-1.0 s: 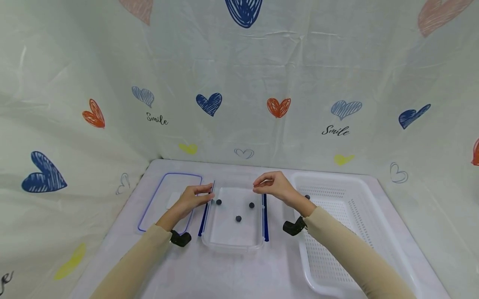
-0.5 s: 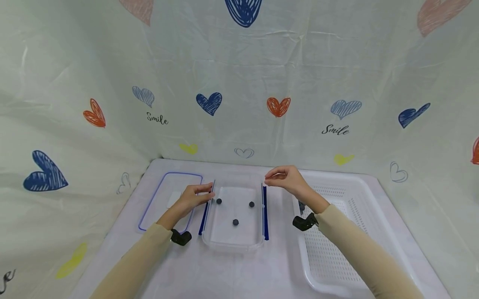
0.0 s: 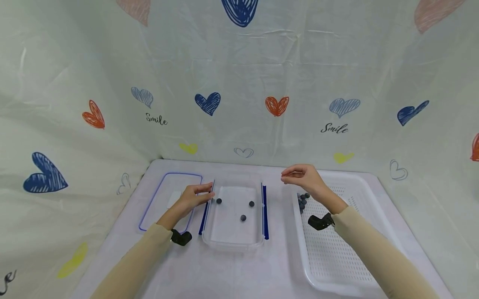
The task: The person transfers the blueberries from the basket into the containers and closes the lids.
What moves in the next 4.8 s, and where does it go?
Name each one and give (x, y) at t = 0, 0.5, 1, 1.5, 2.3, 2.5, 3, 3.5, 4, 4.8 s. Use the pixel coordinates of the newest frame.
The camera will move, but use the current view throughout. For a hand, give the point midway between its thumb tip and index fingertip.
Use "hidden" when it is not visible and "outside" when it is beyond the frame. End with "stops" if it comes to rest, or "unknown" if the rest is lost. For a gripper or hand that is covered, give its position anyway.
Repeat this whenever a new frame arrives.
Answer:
right hand: (281, 178) (294, 185) (299, 197) (302, 205) (303, 213) (302, 215) (302, 215) (301, 215) (301, 215) (307, 207)

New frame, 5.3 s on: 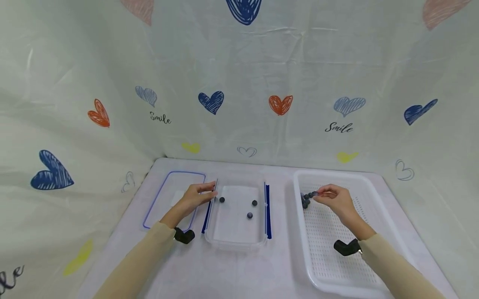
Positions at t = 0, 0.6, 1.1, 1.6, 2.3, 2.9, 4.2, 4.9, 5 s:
blueberry: (314, 194) (309, 190) (298, 187) (285, 184) (264, 183) (253, 188) (219, 213) stops
right hand: (316, 197) (310, 194) (298, 190) (285, 187) (264, 187) (253, 191) (267, 183) (295, 182) (298, 183)

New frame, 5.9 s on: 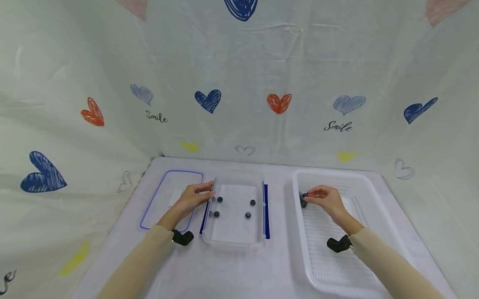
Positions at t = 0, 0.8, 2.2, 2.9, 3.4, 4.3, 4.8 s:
blueberry: hidden hidden (303, 205) (303, 204) (303, 202) (310, 186) (306, 175)
right hand: (307, 198) (306, 207) (303, 209) (302, 207) (304, 207) (313, 187) (309, 176)

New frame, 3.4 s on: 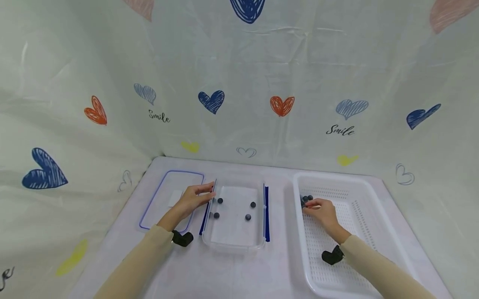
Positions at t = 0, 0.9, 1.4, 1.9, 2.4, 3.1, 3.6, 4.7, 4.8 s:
blueberry: (305, 205) (312, 189) (307, 178) (301, 173) (284, 173) (259, 177) (253, 182) (248, 235) (248, 235)
right hand: (305, 210) (314, 190) (310, 179) (301, 175) (287, 173) (261, 176) (252, 182) (253, 185) (256, 184)

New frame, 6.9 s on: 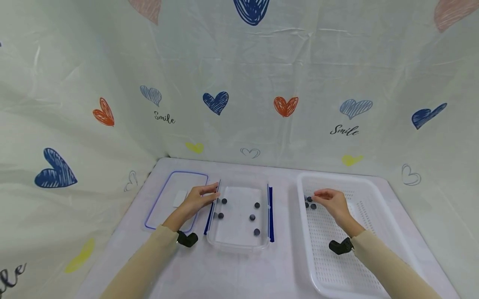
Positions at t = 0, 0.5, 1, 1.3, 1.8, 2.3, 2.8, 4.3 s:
blueberry: (314, 207) (314, 207) (313, 206) (313, 206) (313, 206) (313, 205) (315, 198) (312, 186)
right hand: (314, 197) (313, 202) (313, 206) (313, 207) (314, 208) (313, 207) (316, 199) (313, 187)

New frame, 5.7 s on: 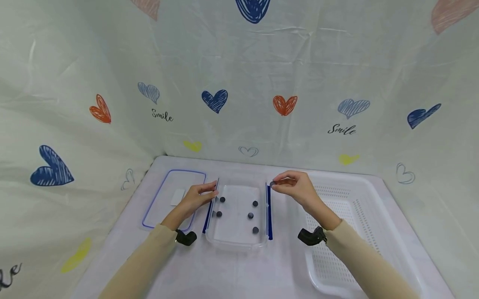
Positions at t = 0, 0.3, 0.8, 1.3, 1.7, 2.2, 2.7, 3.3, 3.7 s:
blueberry: (272, 184) (264, 188) (254, 194) (250, 201) (259, 217) stops
right hand: (272, 186) (263, 189) (254, 197) (250, 204) (257, 198) (279, 187) (297, 186) (308, 191) (307, 197)

